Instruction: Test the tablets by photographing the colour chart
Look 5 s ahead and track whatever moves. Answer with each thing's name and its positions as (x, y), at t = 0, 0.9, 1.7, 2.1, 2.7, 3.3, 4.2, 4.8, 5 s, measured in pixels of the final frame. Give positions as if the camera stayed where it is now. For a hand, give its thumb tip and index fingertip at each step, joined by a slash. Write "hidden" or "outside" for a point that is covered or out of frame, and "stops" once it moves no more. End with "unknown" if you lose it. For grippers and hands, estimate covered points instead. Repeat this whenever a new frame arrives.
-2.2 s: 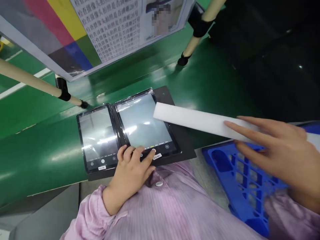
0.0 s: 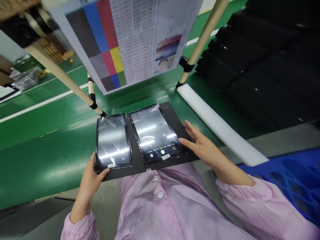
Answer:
black tablet: (113, 141) (123, 131) (138, 114) (135, 117) (145, 157) (115, 150) (95, 172) stops
black tablet: (156, 134) (156, 134) (156, 134) (156, 134) (156, 134) (156, 134) (164, 133) (151, 109) (148, 103)
black tray: (145, 140) (164, 203) stops
left hand: (107, 165)/(93, 151) (101, 164)/(100, 149) (146, 149)/(98, 137) (134, 156)/(99, 137) (111, 153)/(108, 138) (98, 155)/(98, 148) (151, 151)/(139, 137) (146, 157)/(100, 133) (146, 150)/(90, 138)

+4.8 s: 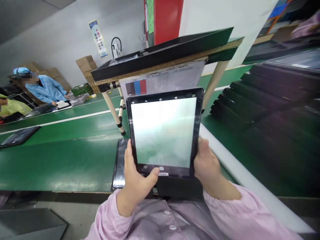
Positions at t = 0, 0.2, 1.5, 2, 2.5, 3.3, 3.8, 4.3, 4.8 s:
black tablet: (164, 135) (162, 131) (156, 134) (156, 135) (164, 147) (175, 158) (181, 161) (174, 161) (171, 158)
left hand: (156, 165)/(128, 141) (157, 162)/(125, 141) (157, 167)/(123, 148) (155, 168)/(124, 148) (130, 155)/(123, 144) (153, 158)/(150, 151) (152, 162)/(146, 154) (156, 159)/(151, 153) (130, 165)/(134, 160)
right hand: (201, 137)/(177, 131) (196, 130)/(171, 129) (185, 137)/(166, 138) (186, 138)/(167, 138) (196, 142)/(183, 117) (199, 136)/(188, 133) (197, 132)/(192, 140) (198, 138)/(193, 138) (173, 160)/(167, 156)

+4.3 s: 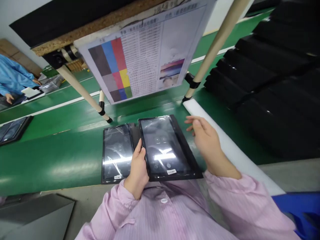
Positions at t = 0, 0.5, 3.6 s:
left hand: (144, 147)/(140, 139) (116, 159)/(121, 152) (93, 232)/(105, 209)
right hand: (191, 119)/(185, 119) (163, 146)/(156, 141) (151, 181)/(149, 162)

